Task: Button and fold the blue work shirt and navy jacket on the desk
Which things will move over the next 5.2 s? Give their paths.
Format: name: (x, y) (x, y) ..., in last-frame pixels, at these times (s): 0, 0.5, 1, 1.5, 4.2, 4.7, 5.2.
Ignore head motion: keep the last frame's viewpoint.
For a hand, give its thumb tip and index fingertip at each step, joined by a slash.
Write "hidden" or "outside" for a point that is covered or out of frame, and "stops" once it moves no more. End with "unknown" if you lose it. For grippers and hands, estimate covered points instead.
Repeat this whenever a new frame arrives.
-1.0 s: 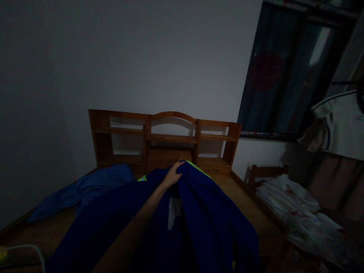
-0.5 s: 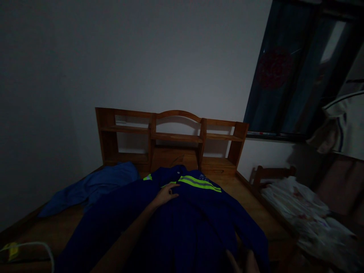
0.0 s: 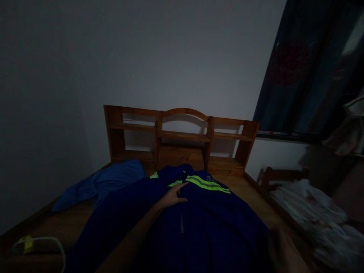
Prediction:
navy work jacket with reflective stripes: (182, 224) (183, 216) (184, 208) (183, 212) (182, 224) (182, 221) (181, 221)
left hand: (187, 200)/(188, 183) (178, 181)/(180, 177) (179, 178)/(180, 171) (175, 177)/(173, 171) (181, 180)/(184, 173) (182, 182)/(187, 176) (177, 175)/(179, 172)

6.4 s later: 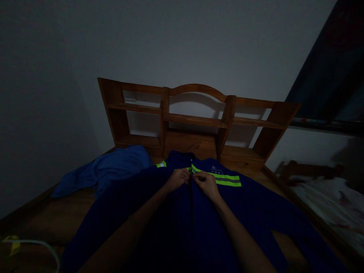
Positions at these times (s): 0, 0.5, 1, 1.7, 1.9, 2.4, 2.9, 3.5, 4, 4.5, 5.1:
navy work jacket with reflective stripes: (190, 217) (190, 217) (190, 217) (189, 216) (189, 216) (189, 217) (189, 217) (189, 216) (189, 214) (191, 212) (191, 196)
left hand: (189, 179)/(190, 177) (187, 182)/(190, 178) (194, 177)/(190, 178) (192, 179)/(187, 178) (192, 180)/(187, 178) (193, 180)/(189, 177) (193, 183)/(190, 180) (191, 181)/(191, 176) (161, 178)/(159, 167) (151, 161)/(152, 161) (164, 154)/(162, 150)
right hand: (195, 178)/(192, 177) (194, 179)/(193, 178) (193, 181)/(194, 180) (193, 181)/(193, 179) (194, 179)/(193, 180) (195, 178)/(194, 180) (195, 179)/(194, 180) (195, 178)/(195, 179) (238, 182)/(240, 173) unknown

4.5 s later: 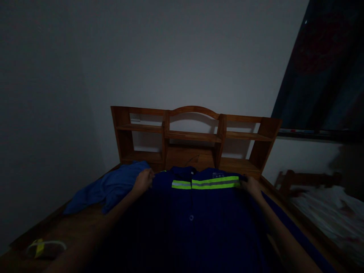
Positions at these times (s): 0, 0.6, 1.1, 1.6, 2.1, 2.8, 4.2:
navy work jacket with reflective stripes: (191, 224) (191, 209) (191, 211) (192, 213) (190, 208) stops
left hand: (153, 176)/(155, 176) (165, 168)/(163, 165) (194, 193)/(193, 192) (192, 196)/(191, 194) (190, 195)/(190, 193) (192, 194)/(193, 192) (194, 194)/(192, 189)

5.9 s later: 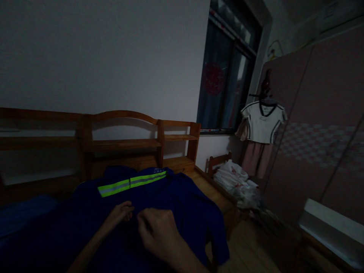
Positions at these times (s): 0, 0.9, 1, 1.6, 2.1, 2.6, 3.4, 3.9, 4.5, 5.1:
navy work jacket with reflective stripes: (131, 220) (138, 218) (136, 223) (134, 239) (136, 238) (131, 243) stops
left hand: (137, 205)/(133, 205) (143, 238)/(145, 233) (144, 240)/(144, 234) (138, 241)/(135, 244) (138, 244)/(138, 242) (136, 246)/(138, 243) (137, 242)/(139, 242) (141, 238)/(140, 240) (136, 242)/(136, 239) (135, 243)/(135, 238)
right hand: (143, 226)/(137, 224) (152, 227)/(148, 226) (153, 227)/(147, 227) (153, 220)/(150, 232) (150, 222)/(149, 237) (148, 236)/(145, 239) (143, 241)/(142, 239) (146, 239)/(144, 237) (145, 241)/(142, 239) (144, 237)/(145, 238)

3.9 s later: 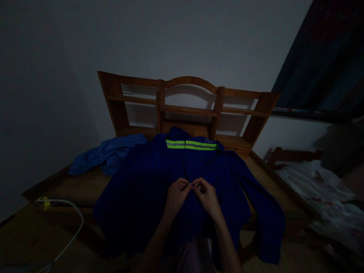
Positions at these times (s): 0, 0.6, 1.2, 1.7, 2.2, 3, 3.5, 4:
left hand: (191, 185)/(190, 186) (187, 185)/(187, 184) (186, 185)/(186, 182) (191, 187)/(187, 182) (190, 187)/(188, 181) (188, 188)/(189, 183) (160, 194)/(152, 184) (116, 136)/(101, 125)

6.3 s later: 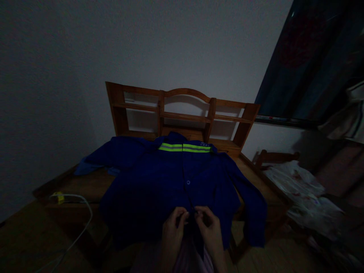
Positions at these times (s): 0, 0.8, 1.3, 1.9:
right hand: (197, 214)/(195, 210) (194, 213)/(192, 214) (195, 213)/(194, 215) (194, 214)/(193, 217)

